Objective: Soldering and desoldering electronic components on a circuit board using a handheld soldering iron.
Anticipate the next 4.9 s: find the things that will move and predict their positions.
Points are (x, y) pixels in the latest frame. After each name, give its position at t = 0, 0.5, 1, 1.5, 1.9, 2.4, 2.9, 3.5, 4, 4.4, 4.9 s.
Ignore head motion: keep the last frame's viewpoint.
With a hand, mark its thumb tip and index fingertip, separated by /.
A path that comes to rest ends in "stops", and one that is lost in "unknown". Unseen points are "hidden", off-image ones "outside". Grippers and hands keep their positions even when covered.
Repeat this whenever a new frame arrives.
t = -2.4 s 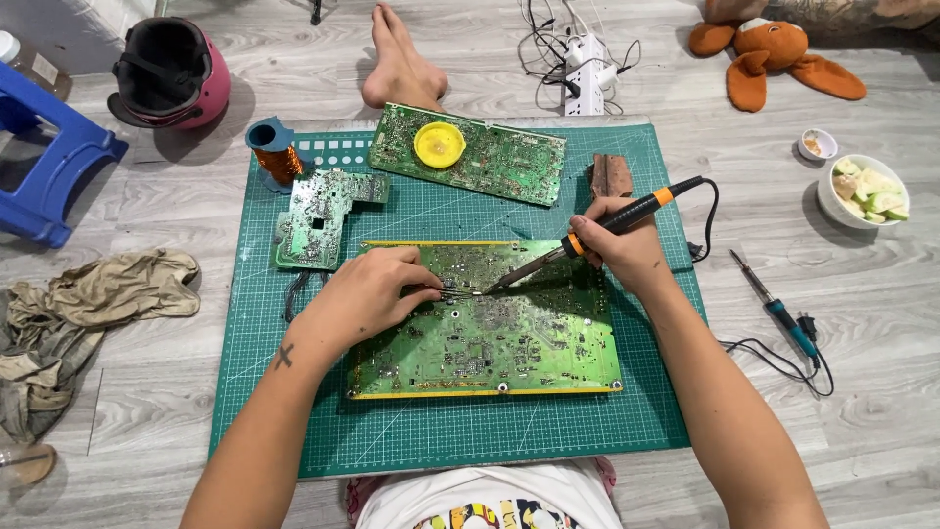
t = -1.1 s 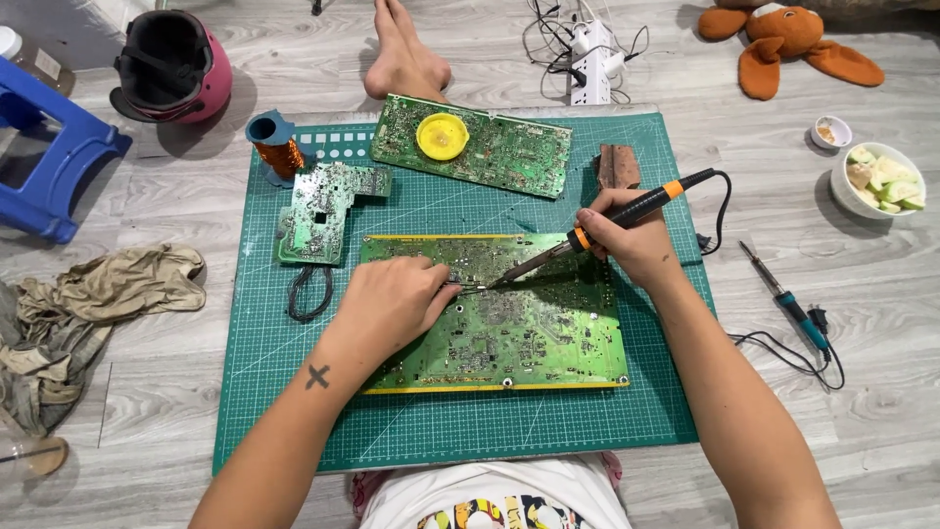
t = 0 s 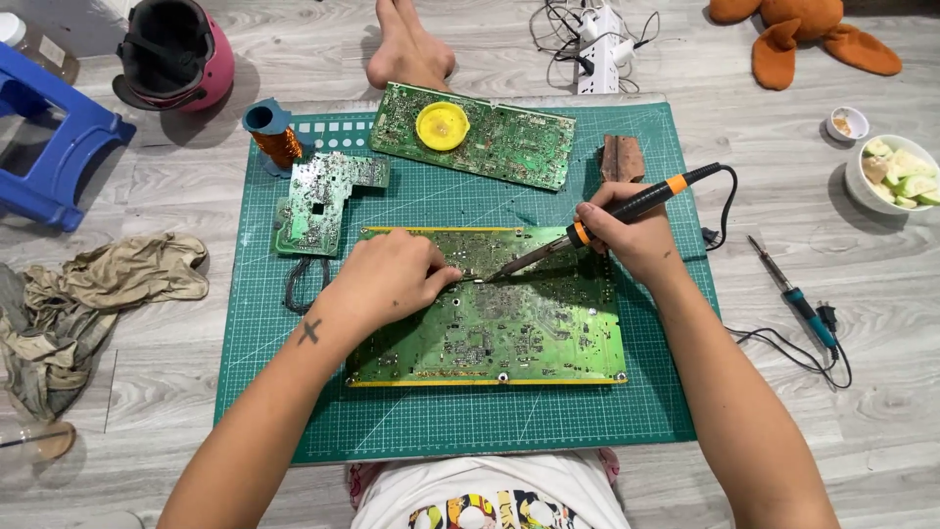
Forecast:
left hand: (448, 274)/(433, 281) (444, 279)/(423, 286) (448, 283)/(431, 291) (448, 284)/(424, 292) (452, 281)/(424, 292) (452, 281)/(434, 295) (456, 293)/(440, 304) (457, 289)/(442, 270) (454, 284)/(440, 279) (455, 283)/(446, 281) (451, 286)/(447, 288)

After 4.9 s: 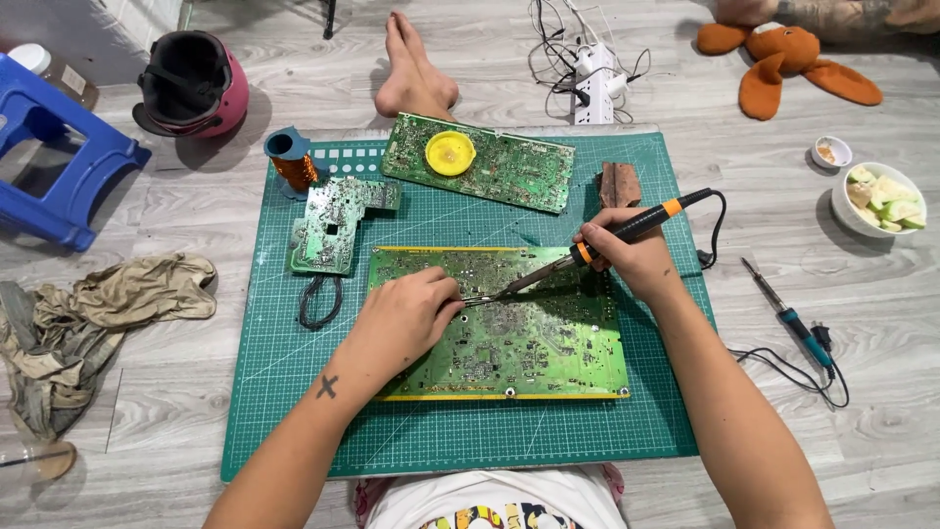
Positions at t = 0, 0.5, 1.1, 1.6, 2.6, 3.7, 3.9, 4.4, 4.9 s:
right hand: (584, 224)/(580, 238) (581, 225)/(580, 238) (583, 225)/(580, 238) (584, 225)/(583, 237) (590, 220)/(588, 237) (585, 221)/(580, 235) (582, 223)/(578, 237) (582, 220)/(578, 236) (595, 209)/(590, 225)

